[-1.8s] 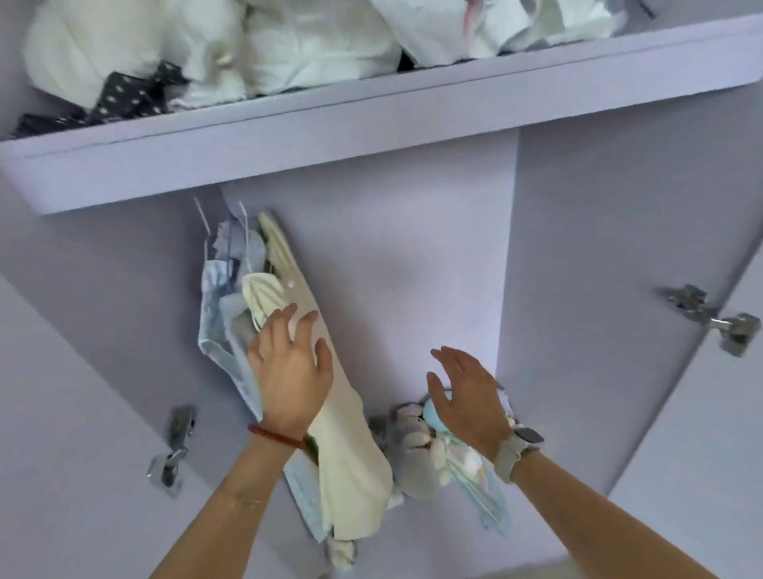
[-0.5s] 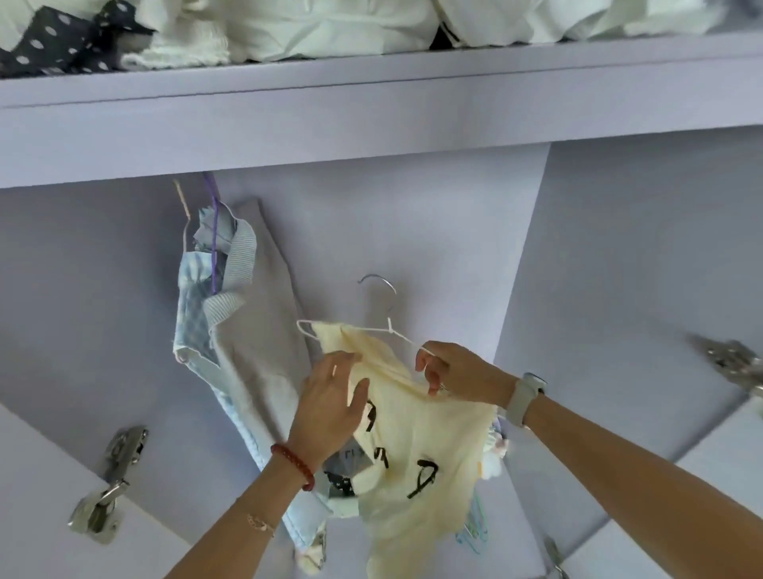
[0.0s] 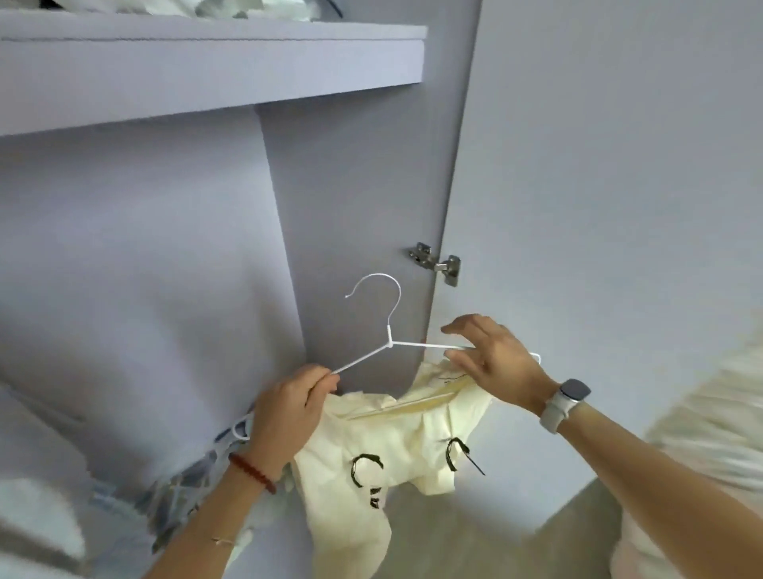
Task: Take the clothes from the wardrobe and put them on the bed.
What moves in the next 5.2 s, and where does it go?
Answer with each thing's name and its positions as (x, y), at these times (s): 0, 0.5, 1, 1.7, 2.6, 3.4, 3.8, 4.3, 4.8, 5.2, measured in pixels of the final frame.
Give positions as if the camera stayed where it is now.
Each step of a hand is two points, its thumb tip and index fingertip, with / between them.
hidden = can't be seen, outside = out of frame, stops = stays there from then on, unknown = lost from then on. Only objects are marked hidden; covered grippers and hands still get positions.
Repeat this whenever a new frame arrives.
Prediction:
pale yellow dress with black bows on hanger: (372, 460) (512, 577) outside (752, 465) outside outside stops
left hand: (331, 374)/(333, 383) (523, 461)/(518, 474) outside outside outside outside outside (584, 538)/(561, 529) (308, 475)/(283, 457) (13, 447)/outside
right hand: (447, 349)/(441, 337) (724, 551)/(719, 549) outside outside outside outside outside (656, 526)/(618, 507) (412, 446)/(394, 436) (261, 386)/(239, 374)

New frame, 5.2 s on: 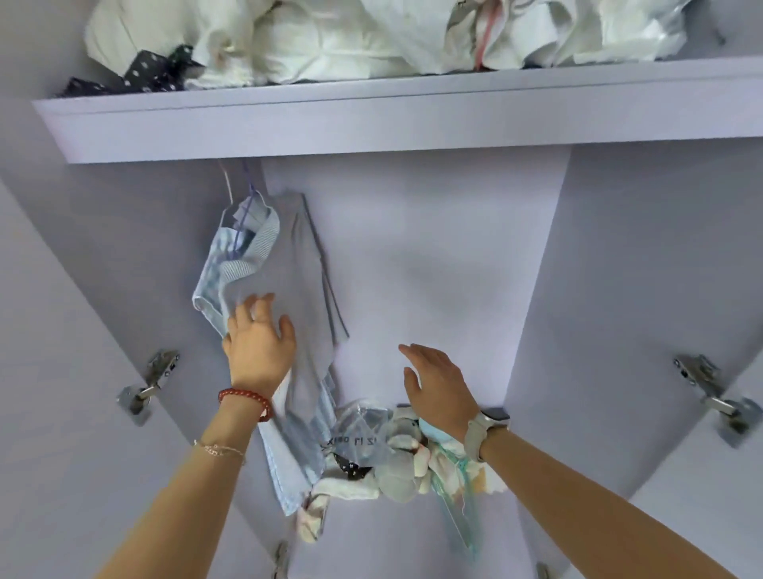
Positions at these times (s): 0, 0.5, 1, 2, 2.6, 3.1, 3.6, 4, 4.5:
grey lettered sweater on purple hanger: (292, 293) (284, 313) (316, 332) (401, 347) outside outside outside hidden hidden
left hand: (280, 316)/(266, 292) (250, 275)/(238, 278) (282, 262)/(286, 267) (367, 295)/(369, 275) outside outside unknown
right hand: (409, 375)/(404, 356) (349, 309)/(349, 288) (318, 230)/(317, 236) (452, 332)/(446, 326) outside unknown

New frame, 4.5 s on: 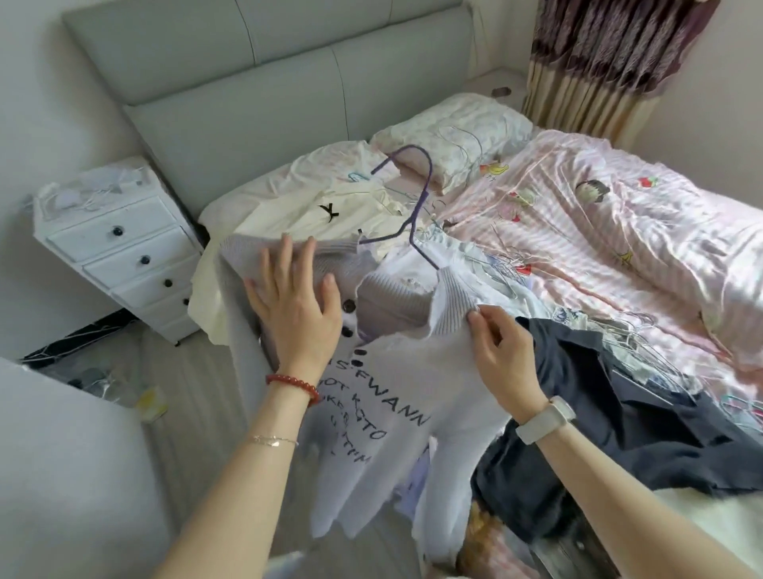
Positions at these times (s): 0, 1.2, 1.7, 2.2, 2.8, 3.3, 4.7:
grey lettered sweater on purple hanger: (376, 400) (420, 310) (426, 307) stops
left hand: (329, 276)/(313, 242) (387, 309)/(379, 293) outside/(280, 575) unknown
right hand: (470, 313)/(465, 323) (449, 281)/(446, 268) (323, 512)/(316, 489) unknown

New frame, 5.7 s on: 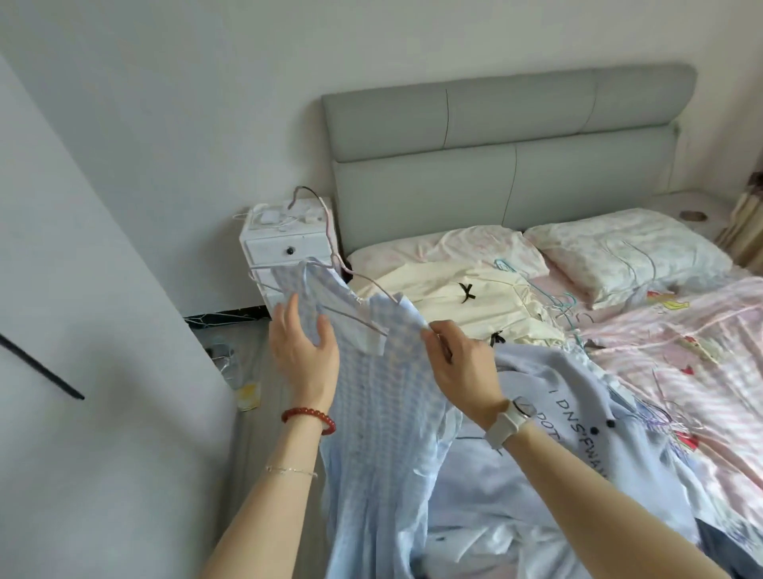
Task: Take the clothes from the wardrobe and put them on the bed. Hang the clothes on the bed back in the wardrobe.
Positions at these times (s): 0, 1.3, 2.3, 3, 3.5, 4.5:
blue gingham dress on hanger: (381, 436) (407, 341) (408, 301) stops
black polo shirt on hanger: (733, 555) (733, 555) (733, 555) outside outside outside
left hand: (320, 312)/(296, 293) (468, 336)/(465, 332) outside/(661, 567) outside outside outside
right hand: (427, 326)/(430, 337) (558, 334)/(563, 330) outside outside outside outside

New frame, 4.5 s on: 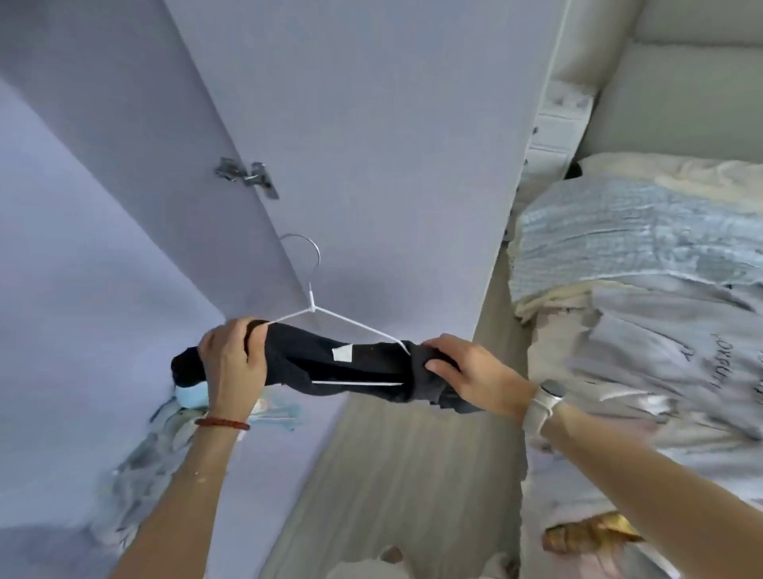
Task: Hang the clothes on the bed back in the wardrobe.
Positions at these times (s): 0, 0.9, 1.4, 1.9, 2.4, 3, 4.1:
black polo shirt on hanger: (346, 368) (122, 171) (132, 180) (132, 158) stops
left hand: (254, 323)/(258, 332) outside outside (162, 254)/(146, 228) (543, 377)/(543, 357) outside outside
right hand: (425, 357)/(415, 343) (88, 83)/(105, 99) (120, 115)/(111, 95) (272, 239)/(265, 209) (674, 447)/(685, 422) outside outside

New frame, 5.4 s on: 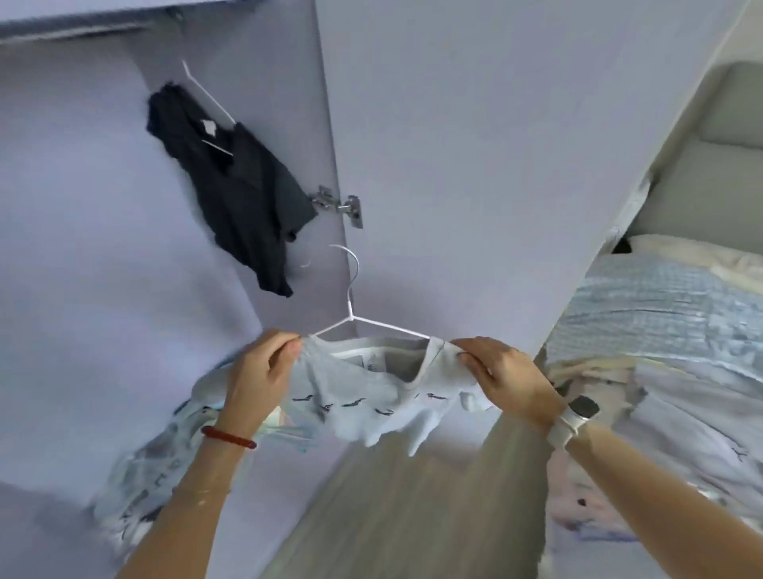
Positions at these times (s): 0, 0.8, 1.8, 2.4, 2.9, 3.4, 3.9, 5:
light grey dog-print T-shirt on hanger: (364, 394) (207, 284) (211, 180) (226, 206) hidden hidden hidden hidden
left hand: (299, 340)/(300, 345) (73, 141)/(50, 92) (80, 71)/outside (406, 364)/(402, 341) outside outside outside outside
right hand: (461, 351)/(444, 337) (250, 180)/(248, 190) (250, 153)/(249, 132) (495, 386)/(493, 372) outside outside outside outside

